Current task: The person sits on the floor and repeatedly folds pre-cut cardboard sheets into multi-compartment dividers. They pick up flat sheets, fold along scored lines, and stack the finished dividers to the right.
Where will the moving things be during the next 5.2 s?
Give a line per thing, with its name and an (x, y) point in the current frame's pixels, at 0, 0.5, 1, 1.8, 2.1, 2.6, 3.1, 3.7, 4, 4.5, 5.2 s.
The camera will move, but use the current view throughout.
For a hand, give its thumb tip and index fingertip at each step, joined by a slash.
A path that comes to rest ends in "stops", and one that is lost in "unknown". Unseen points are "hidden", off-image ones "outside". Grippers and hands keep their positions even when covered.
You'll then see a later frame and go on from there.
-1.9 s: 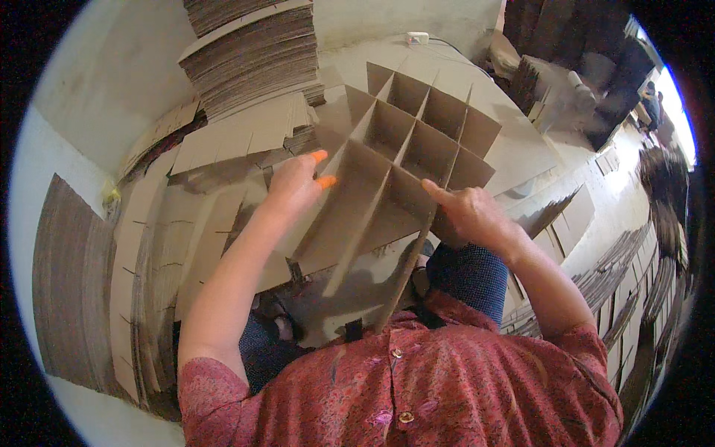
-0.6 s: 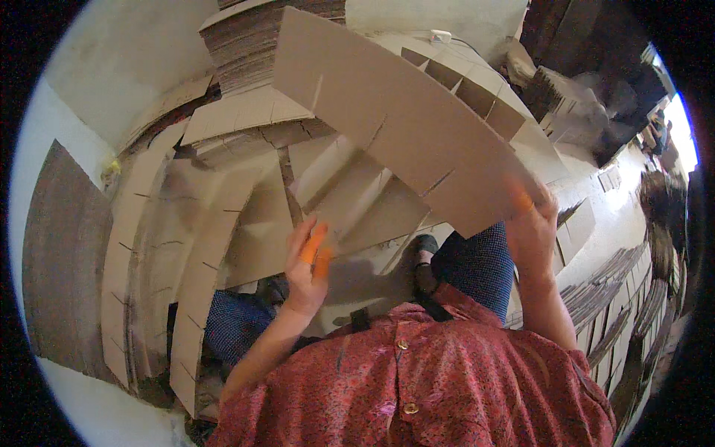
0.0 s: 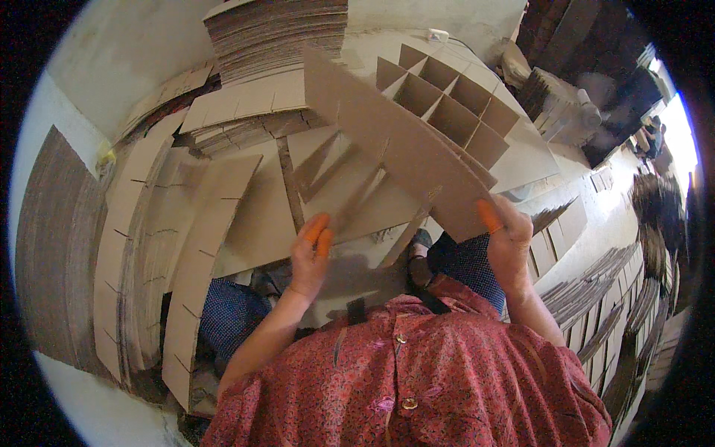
cardboard grid divider: (411, 143) (412, 144) (405, 138) (416, 146) (439, 143) (594, 195) (546, 261) (548, 245) stops
short slotted cardboard strip: (400, 145) (384, 168) (365, 154) (396, 192) hidden hidden hidden hidden hidden hidden hidden
short slotted cardboard strip: (246, 102) (246, 102) (246, 102) (246, 102) (246, 102) (246, 102) (246, 102) (255, 99) (254, 103) (246, 103) (370, 167)
left hand: (328, 233)/(326, 218) (322, 229)/(318, 217) (302, 195)/(297, 184) (321, 203)/(312, 187) (419, 265)/(421, 232) (382, 272)/(385, 257) (371, 274)/(377, 264) (295, 122)/(287, 96) (288, 111)/(284, 100) (291, 103)/(287, 98) (327, 239)/(307, 198)
right hand: (481, 207)/(477, 195) (458, 224)/(463, 203) (398, 168)/(384, 126) (471, 146)/(496, 119) (413, 200)/(437, 165) (590, 227)/(622, 191) (528, 260)/(536, 260) (515, 234)/(531, 222) (494, 217)/(505, 199) (429, 220)/(425, 211) (431, 218)/(424, 217)

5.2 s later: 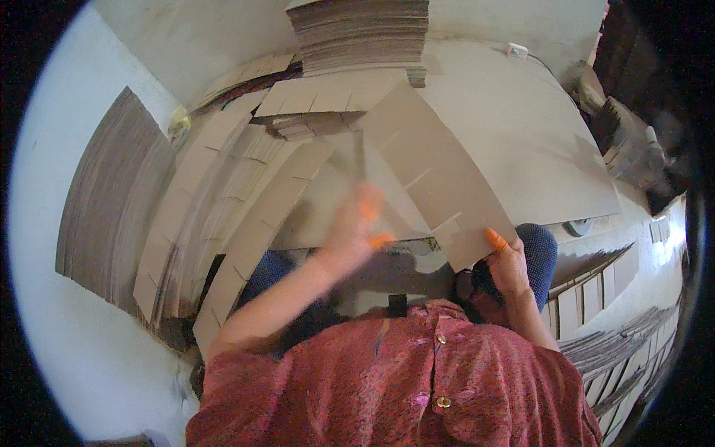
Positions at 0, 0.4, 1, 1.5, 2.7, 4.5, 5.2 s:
short slotted cardboard strip: (438, 173) (433, 182) (394, 162) (403, 183) (406, 176) (413, 176) (425, 177)
long slotted cardboard strip: (257, 235) (247, 244) (349, 276) (374, 283) (389, 282) (395, 289) (403, 288)
long slotted cardboard strip: hidden hidden (276, 220) (276, 220) (327, 288) (377, 257) (393, 252)
long slotted cardboard strip: hidden hidden hidden hidden (268, 223) (306, 262) (330, 257)
left hand: (384, 234)/(373, 192) (274, 205)/(265, 206) (393, 221)/(383, 217) (427, 235)/(417, 234) (373, 211)/(368, 207) (343, 185)/(335, 188) (367, 182)/(361, 186)
right hand: (487, 233)/(481, 231) (480, 241)/(474, 238) (467, 226)/(466, 222) (479, 241)/(476, 236) (460, 210)/(454, 193) (468, 222)/(452, 184) (480, 223)/(462, 186)

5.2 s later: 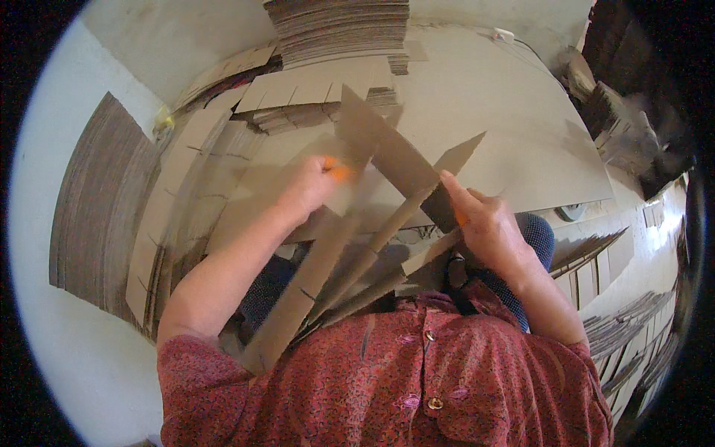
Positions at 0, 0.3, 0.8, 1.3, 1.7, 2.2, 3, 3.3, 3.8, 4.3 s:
short slotted cardboard strip: (408, 165) (414, 162) (427, 163) (481, 117) (489, 104) hidden hidden hidden (501, 133) (512, 135)
long slotted cardboard strip: (391, 279) (394, 275) (403, 269) (419, 224) (427, 213) (411, 211) (411, 211) (411, 211) (411, 211) (428, 213)
long slotted cardboard strip: (378, 244) (380, 239) (395, 225) (409, 190) (424, 175) (427, 180) stops
long slotted cardboard strip: (313, 251) (312, 244) (345, 213) (394, 169) (407, 157) (394, 158) (360, 151) (360, 151) (366, 147) (399, 142)
short slotted cardboard strip: (313, 85) (313, 85) (313, 85) (318, 84) (318, 84) (489, 76) (490, 118) (494, 124) (477, 141) (468, 138)
left hand: (349, 173)/(344, 178) (352, 166)/(349, 170) (375, 144)/(374, 150) (347, 107)/(343, 82) (324, 81)/(324, 78) (411, 155)/(404, 139) (352, 164)/(348, 162) (346, 162)/(342, 160) (349, 165)/(345, 158) (466, 198)/(460, 175)
right hand: (466, 212)/(446, 174) (474, 208)/(454, 168) (478, 192)/(459, 159) (503, 122)/(493, 101) (488, 109)/(495, 91) (557, 139)/(553, 125) (554, 177)/(550, 170) (555, 185)/(553, 177) (537, 197)/(535, 191) (524, 203)/(525, 195)

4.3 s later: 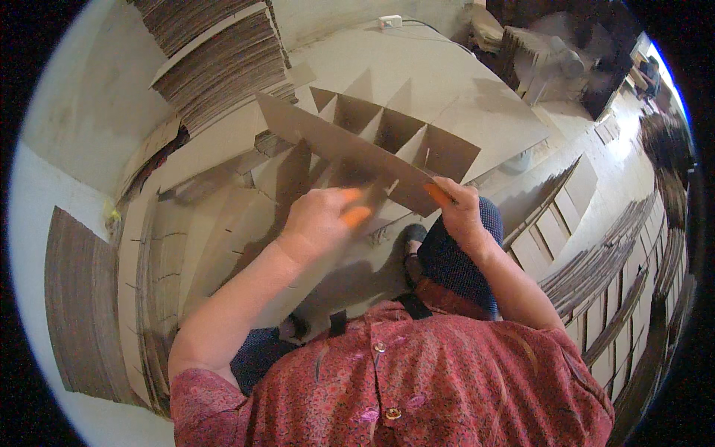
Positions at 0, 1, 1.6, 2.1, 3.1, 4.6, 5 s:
short slotted cardboard strip: (393, 129) (401, 133) (381, 108) (369, 97) (378, 99) (365, 83) (368, 84)
long slotted cardboard strip: (352, 229) (374, 241) (372, 217) (371, 209) (371, 209) (371, 209) hidden
long slotted cardboard strip: (307, 214) (307, 214) (322, 199) (309, 188) (310, 201) (320, 156) hidden
short slotted cardboard strip: (349, 151) (359, 165) (351, 146) (343, 135) (361, 129) (350, 117) (355, 117)
short slotted cardboard strip: (212, 151) (212, 151) (212, 144) (211, 146) (317, 170) (330, 153) (338, 151)
short slotted cardboard strip: hidden hidden hidden hidden (203, 153) (220, 155) (293, 138)
left hand: (361, 211)/(350, 191) (293, 175)/(282, 174) (245, 151)/(229, 133) (212, 144)/(212, 145) (260, 290)/(263, 285) (242, 158)/(243, 141) (264, 238)/(256, 216)
right hand: (431, 190)/(429, 182) (443, 205)/(431, 175) (432, 161)/(414, 138) (410, 138)/(412, 103) (414, 185)/(410, 177) (386, 179)/(379, 162) (421, 182)/(415, 163)

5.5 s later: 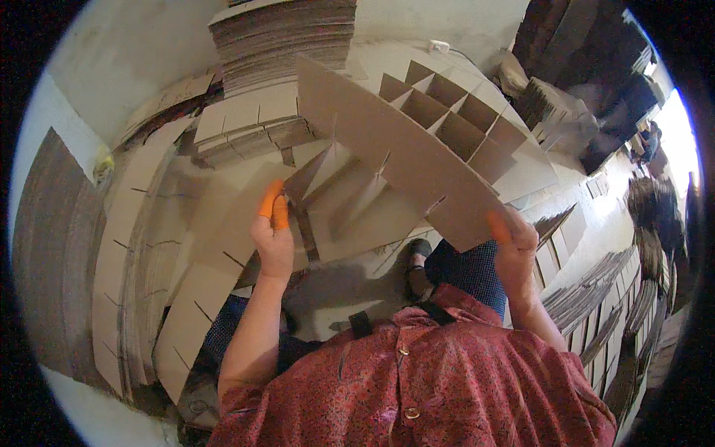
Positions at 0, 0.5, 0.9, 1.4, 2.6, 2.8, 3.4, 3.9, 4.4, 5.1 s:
short slotted cardboard strip: (466, 103) (467, 103) (468, 105) (467, 103) (473, 107) (473, 107) (469, 108) (480, 108) hidden hidden
short slotted cardboard strip: (397, 151) (394, 156) (392, 164) (398, 162) (391, 179) (392, 177) (391, 188) (388, 189) hidden hidden
cardboard grid divider: hidden hidden hidden hidden hidden hidden hidden hidden (475, 184) (632, 216)
left hand: (282, 201)/(279, 185) (286, 201)/(278, 182) (297, 202)/(282, 182) (305, 205)/(297, 191) (332, 227)/(316, 214) (342, 233)/(333, 230) (309, 207)/(293, 200) (295, 209)/(280, 192) (419, 298)/(426, 268) (375, 292)/(379, 278)
right hand: (491, 219)/(490, 210) (479, 224)/(478, 216) (476, 223)/(475, 215) (478, 228)/(478, 218) (457, 224)/(455, 179) (465, 228)/(445, 182) (461, 230)/(443, 190) (455, 211)/(464, 174) (438, 215)/(455, 183) (584, 258)/(608, 243)

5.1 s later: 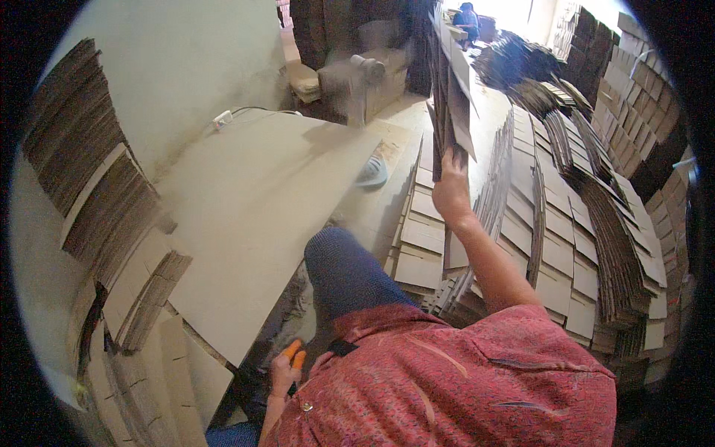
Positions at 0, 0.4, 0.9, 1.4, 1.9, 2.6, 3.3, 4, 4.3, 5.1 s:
cardboard grid divider: (450, 106) (429, 210) (428, 205) (414, 203) stops
short slotted cardboard strip: (134, 279) (134, 279) (134, 279) (134, 279) (136, 281) (130, 294) (234, 284) (190, 290) (192, 291) (223, 300)
long slotted cardboard strip: (160, 419) (160, 419) (160, 419) (160, 419) (160, 419) (160, 419) (160, 419) (187, 416) (210, 415) (223, 395)
left hand: (303, 353)/(298, 341) (301, 363)/(295, 352) (299, 363)/(293, 356) (291, 364)/(291, 353) (170, 286)/(148, 273) (150, 272)/(148, 268) (240, 361)/(208, 347) (188, 364)/(182, 360) (221, 342)/(218, 331) (206, 373)/(195, 365)
right hand: (439, 181)/(449, 148) (412, 220)/(419, 212) (405, 224)/(417, 216) (330, 225)/(334, 204) (302, 244)/(299, 238) (292, 253)/(290, 248) (287, 277)/(283, 276) (261, 297)/(253, 295) (263, 292)/(251, 291) (238, 298)/(229, 284)

